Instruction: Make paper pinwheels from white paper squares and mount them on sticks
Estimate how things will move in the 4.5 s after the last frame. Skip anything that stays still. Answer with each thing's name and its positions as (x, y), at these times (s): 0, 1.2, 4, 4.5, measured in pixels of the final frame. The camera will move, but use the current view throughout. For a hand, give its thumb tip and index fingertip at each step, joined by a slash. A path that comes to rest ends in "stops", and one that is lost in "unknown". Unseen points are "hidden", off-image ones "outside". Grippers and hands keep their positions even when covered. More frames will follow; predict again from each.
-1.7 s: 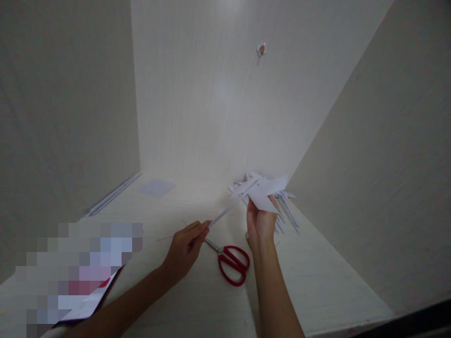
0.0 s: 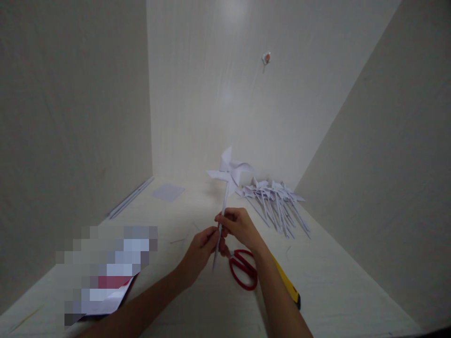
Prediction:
white paper pinwheel on a stick: (228, 185) (234, 192) hidden hidden
white paper square: (168, 192) (168, 192) (142, 196) (149, 198)
left hand: (223, 231)/(224, 237) (228, 240)/(228, 246) unknown
right hand: (216, 217)/(216, 224) (247, 195)/(243, 202) (158, 202)/(161, 196) (161, 199)/(163, 194)

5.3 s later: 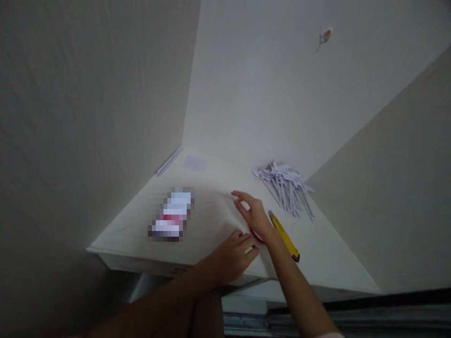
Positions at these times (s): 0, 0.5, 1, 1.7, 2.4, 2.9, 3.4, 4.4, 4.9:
white paper square: (230, 201) (232, 238) (233, 236) (228, 237) (230, 236) (224, 237) (225, 236) (221, 238) (220, 236)
left hand: (252, 255)/(255, 253) (223, 250)/(230, 239) (231, 253)/(231, 255) (216, 255)/(232, 250) (216, 259)/(227, 252) (212, 256)/(219, 248) (205, 259)/(218, 249) (202, 255)/(215, 244) (192, 256)/(214, 247)
right hand: (235, 201)/(230, 196) (243, 254)/(233, 252) (253, 239)/(251, 229) (241, 243)/(239, 232) (244, 239)/(239, 226) (235, 249)/(226, 236) (232, 247)/(227, 238) (228, 253)/(219, 235) (227, 255)/(218, 236)

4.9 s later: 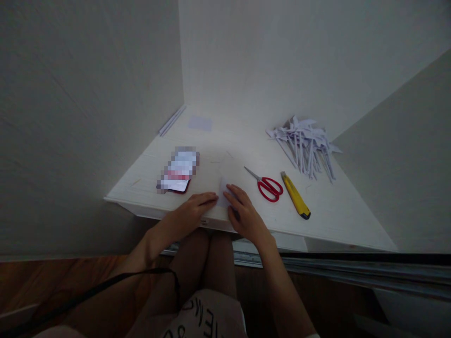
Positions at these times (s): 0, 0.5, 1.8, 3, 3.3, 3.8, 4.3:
white paper square: (225, 192) (225, 194) (264, 134) (258, 140) (256, 141) (252, 147) (252, 149)
left hand: (198, 208)/(219, 202) (217, 207)/(221, 210) (257, 134)/(252, 131) (249, 137)/(251, 135) (247, 134)/(247, 134) (250, 137)/(251, 137) (250, 139)/(252, 138)
right hand: (232, 209)/(222, 193) (233, 203)/(223, 192) (267, 132)/(264, 126) (258, 139)/(270, 123) (256, 141)/(270, 124) (265, 137)/(267, 139) (264, 139)/(265, 142)

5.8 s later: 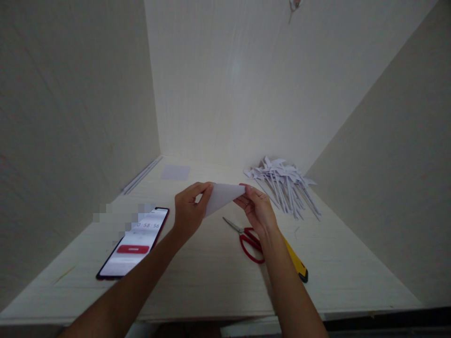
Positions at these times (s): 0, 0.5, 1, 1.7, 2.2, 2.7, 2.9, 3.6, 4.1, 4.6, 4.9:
white paper square: (221, 195) (224, 197) (222, 196) (220, 196) (215, 193) (214, 190) (212, 192) (212, 189) (209, 187) (224, 215) (225, 216)
left hand: (212, 188)/(216, 188) (214, 189)/(218, 189) (214, 189)/(216, 189) (210, 186)/(213, 187) (204, 182)/(208, 184) (202, 182)/(206, 183) (201, 183)/(205, 185) (199, 181)/(203, 182) (199, 180)/(201, 181) (232, 213)/(230, 223) (229, 199)/(228, 212)
right hand: (246, 187)/(242, 186) (253, 183)/(247, 184) (232, 193)/(229, 193) (218, 205)/(216, 205) (210, 209)/(207, 211) (204, 221)/(203, 211) (203, 224)/(203, 218) (206, 218)/(206, 221) (220, 211)/(218, 203) (237, 200)/(236, 198) (232, 201)/(231, 200)

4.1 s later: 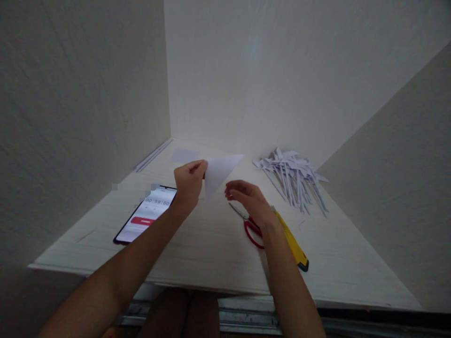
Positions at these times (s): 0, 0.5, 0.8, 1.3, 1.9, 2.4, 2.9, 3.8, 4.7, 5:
white paper square: (218, 171) (232, 200) (232, 201) (233, 208) (233, 208) (266, 189) (253, 181) (237, 190) (216, 231) (219, 239)
left hand: (209, 164)/(211, 165) (240, 199)/(237, 208) (238, 185)/(236, 197) (241, 193)/(240, 202) (241, 192)/(239, 199) (237, 188)/(236, 197) (240, 196)/(241, 189) (235, 181)/(233, 192) (214, 233)/(222, 216) (215, 251)/(223, 233)
right hand: (228, 195)/(227, 188) (246, 186)/(245, 184) (241, 187)/(240, 186) (242, 182)/(240, 183) (245, 178)/(239, 182) (289, 172)/(283, 175) (273, 169)/(259, 174) (242, 182)/(242, 186) (216, 273)/(214, 246) (209, 277)/(214, 246)

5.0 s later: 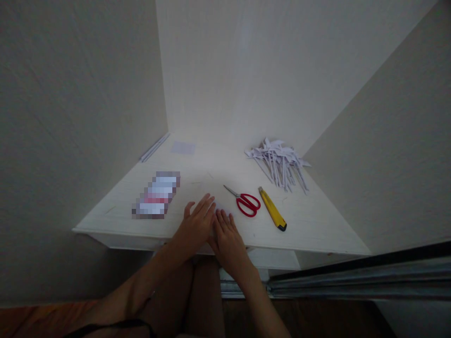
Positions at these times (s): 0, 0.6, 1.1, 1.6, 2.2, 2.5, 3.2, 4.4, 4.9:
white paper square: (216, 208) (212, 210) (213, 209) (215, 210) (207, 211) (215, 210) (213, 225) (211, 219) (218, 214)
left hand: (213, 216)/(219, 204) (201, 236)/(200, 219) (236, 234)/(235, 218) (218, 230)/(207, 210) (221, 235)/(222, 216) (215, 223)/(209, 207) (211, 235)/(211, 219) (212, 231)/(215, 229) (212, 233)/(216, 219)
right hand: (210, 235)/(212, 215) (226, 230)/(228, 214) (223, 233)/(224, 214) (226, 230)/(230, 215) (225, 232)/(229, 215) (226, 230)/(229, 216) (219, 242)/(219, 226) (212, 225)/(212, 214) (228, 215)/(224, 213)

